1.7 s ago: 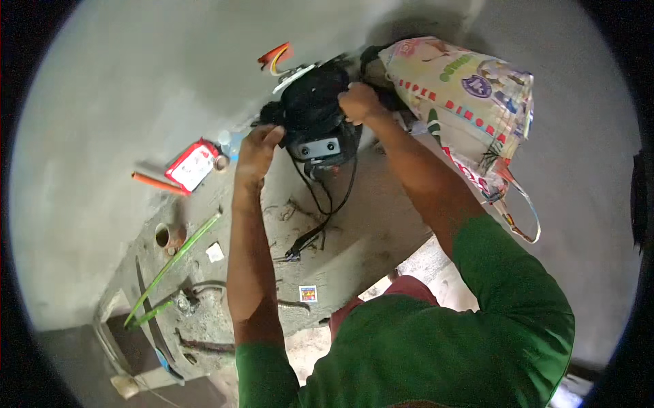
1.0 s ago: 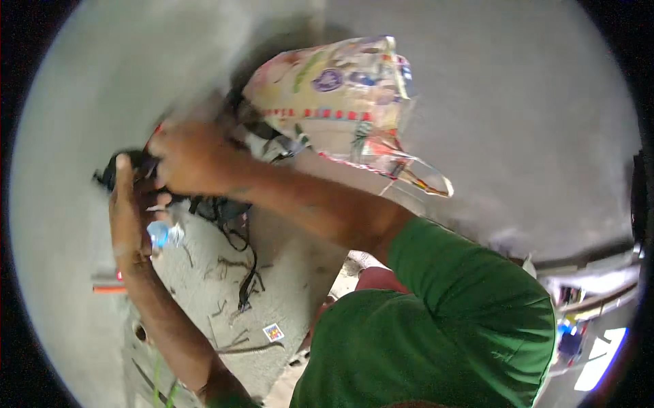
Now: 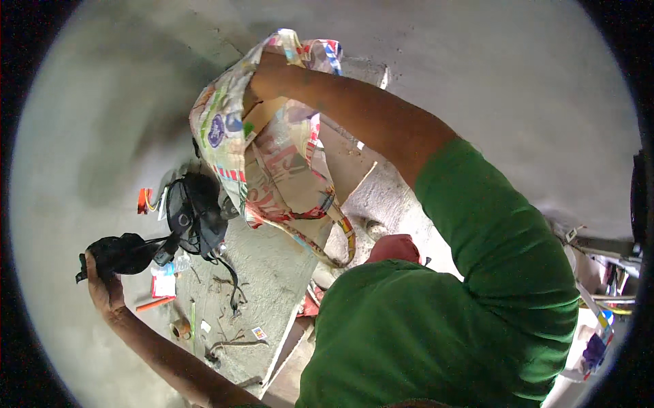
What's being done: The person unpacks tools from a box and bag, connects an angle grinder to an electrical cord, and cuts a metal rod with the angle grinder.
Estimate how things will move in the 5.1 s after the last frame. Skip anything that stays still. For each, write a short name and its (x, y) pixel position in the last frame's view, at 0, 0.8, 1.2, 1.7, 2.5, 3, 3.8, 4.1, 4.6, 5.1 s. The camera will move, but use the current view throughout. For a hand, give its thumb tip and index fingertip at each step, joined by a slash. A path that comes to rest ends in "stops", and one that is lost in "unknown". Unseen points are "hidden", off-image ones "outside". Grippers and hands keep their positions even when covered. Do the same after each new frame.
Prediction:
black mesh cap with mounted camera: (125, 254) (122, 265) (106, 218) (116, 205) (123, 219) (122, 230) (141, 236) (145, 231) (144, 226) (163, 219)
printed rice-sack tote bag: (264, 138) (261, 153) (253, 99) stops
brown cardboard box: (262, 116) (235, 126) (239, 135) (114, 164) (166, 196) (161, 178) (190, 192) (194, 189) (193, 193) (214, 183)
small black rectangular device: hidden hidden hidden hidden hidden hidden (262, 158) (262, 158) (266, 150) (270, 143)
left hand: (87, 255)/(96, 245) (88, 267)/(96, 258) (76, 233)/(84, 220) (89, 209)/(99, 198) (133, 205)/(140, 199) (130, 214)/(138, 193) (170, 225)/(162, 204) (170, 221)/(165, 205) (170, 216)/(166, 199) (185, 218)/(180, 207)
right hand: (262, 99)/(261, 95) (238, 99)/(233, 95) (258, 90)/(244, 86) (129, 87)/(145, 61) (159, 172)/(161, 156) (157, 139)/(161, 127) (190, 117)/(189, 104) (197, 135)/(196, 123) (256, 176)/(255, 165) (295, 161)/(294, 155)

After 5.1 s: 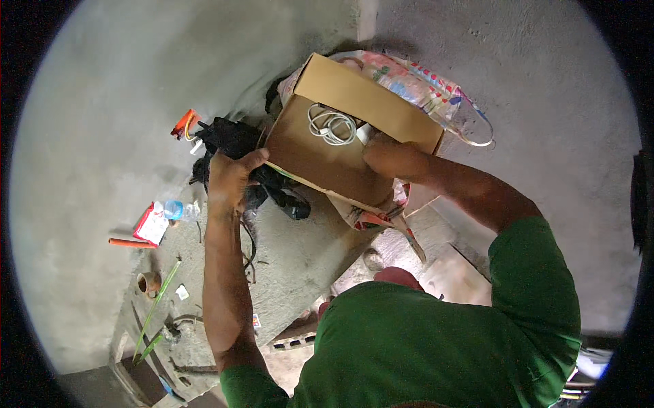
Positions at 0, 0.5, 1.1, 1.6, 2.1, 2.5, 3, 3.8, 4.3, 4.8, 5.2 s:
black mesh cap with mounted camera: (233, 141) (242, 140) (243, 169) (194, 93) (281, 98) (286, 97) (298, 103) (329, 101) (295, 81) (299, 94) (295, 97)
brown cardboard box: (347, 135) (353, 134) (335, 173) stops
small black rectangular device: (375, 132) (371, 129) (349, 197) (391, 117) (417, 127) (406, 129) (402, 107) (387, 100) (345, 87) (340, 124) (339, 123)
left hand: (266, 154)/(258, 140) (270, 143)/(260, 139) (231, 137)/(230, 135) (132, 70)/(152, 69) (229, 63)/(242, 67) (246, 52)/(251, 66) (273, 58)/(275, 74) (322, 64)/(318, 64) (316, 75)/(341, 80) (316, 120)/(306, 124) (333, 135)/(318, 125)
right hand: (380, 160)/(380, 154) (381, 153)/(378, 135) (372, 205)/(357, 178) (398, 131)/(392, 109) (430, 123)/(419, 113) (413, 128)/(397, 119) (417, 106)/(399, 103) (405, 100)/(386, 83) (371, 114)/(351, 72) (360, 124)/(334, 107) (355, 115)/(329, 102)

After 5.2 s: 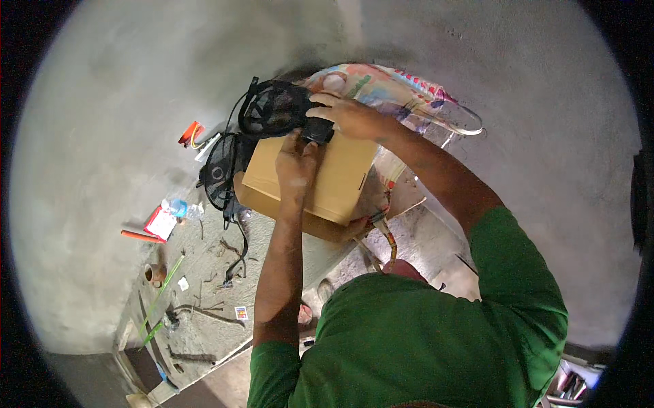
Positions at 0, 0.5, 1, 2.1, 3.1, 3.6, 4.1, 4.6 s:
black mesh cap with mounted camera: (276, 108) (278, 110) (271, 82) (318, 47) stops
small black rectangular device: (317, 130) (318, 129) (321, 80) hidden hidden hidden hidden hidden
left hand: (314, 141)/(302, 133) (315, 134)/(304, 133) (312, 140)/(294, 136) (302, 394)/(296, 390) outside outside outside outside
right hand: (335, 123)/(308, 111) (326, 108)/(324, 104) (321, 83)/(316, 63) (319, 259)/(309, 252) (261, 400)/(261, 394) outside outside (235, 407)/(235, 402)

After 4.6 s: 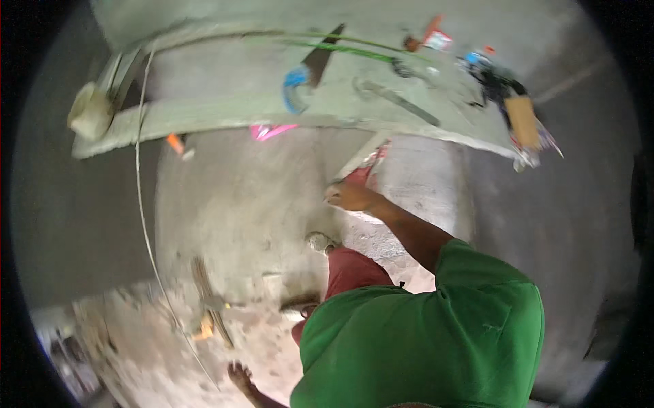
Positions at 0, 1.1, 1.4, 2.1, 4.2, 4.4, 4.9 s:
black power strip with cord: hidden (107, 334) (107, 334) (107, 334) (97, 338) (95, 340) (103, 352)
left hand: (236, 363)/(229, 361) (297, 407)/(297, 403) outside outside (96, 335)/(99, 334) (95, 336)/(98, 335) (103, 348)/(107, 347)
right hand: (332, 203)/(332, 196) (265, 313)/(268, 307) (233, 339)/(235, 333) (142, 400)/(144, 397) (121, 385)/(126, 382) (112, 376)/(118, 372) (117, 379)/(123, 376)

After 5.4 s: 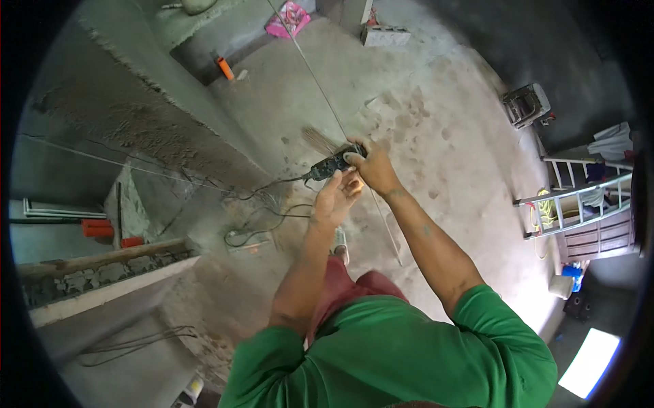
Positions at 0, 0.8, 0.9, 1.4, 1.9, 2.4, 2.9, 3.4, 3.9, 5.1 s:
black power strip with cord: (337, 163) (339, 99) (340, 86) (274, 43) (224, 35) (252, 71) (316, 62) (327, 86) (320, 86) hidden
left hand: (338, 172)/(350, 171) (335, 111)/(326, 111) (333, 96)/(325, 100) (281, 45)/(271, 53) (239, 41)/(233, 49) (265, 80)/(262, 84) (325, 74)/(315, 77) (336, 93)/(329, 101) (330, 91)/(326, 99) (406, 134)/(406, 137)
right hand: (350, 155)/(354, 138) (335, 83)/(334, 89) (339, 71)/(335, 78) (404, 64)/(399, 72) (402, 31)/(400, 38) (322, 8)/(320, 14) (307, 10)/(308, 17) (333, 20)/(334, 24) (355, 17)/(357, 19) (448, 52)/(453, 55)

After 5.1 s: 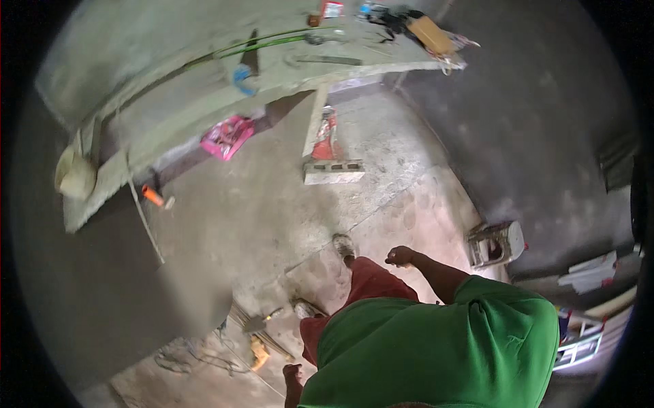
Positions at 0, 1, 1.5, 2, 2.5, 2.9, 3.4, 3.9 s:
printed rice-sack tote bag: (455, 44) (455, 44) (455, 44) (455, 44) (455, 44) (455, 44) (437, 46) (426, 58)
brown cardboard box: (431, 36) (431, 36) (431, 36) (428, 37) (409, 33) (383, 21) (378, 28) (393, 21)
left hand: (297, 359)/(296, 363) (388, 164)/(381, 162) (426, 56)/(421, 57) (420, 34)/(411, 36) (398, 24)/(393, 26) (376, 9)/(370, 11) (373, 15)/(365, 17) (412, 27)/(411, 18)
right hand: (385, 264)/(391, 265) (450, 187)/(446, 191) (468, 123)/(463, 126) (465, 76)/(459, 78) (453, 48)/(446, 49) (444, 36)/(438, 36) (420, 27)/(419, 22) (454, 57)/(451, 59)

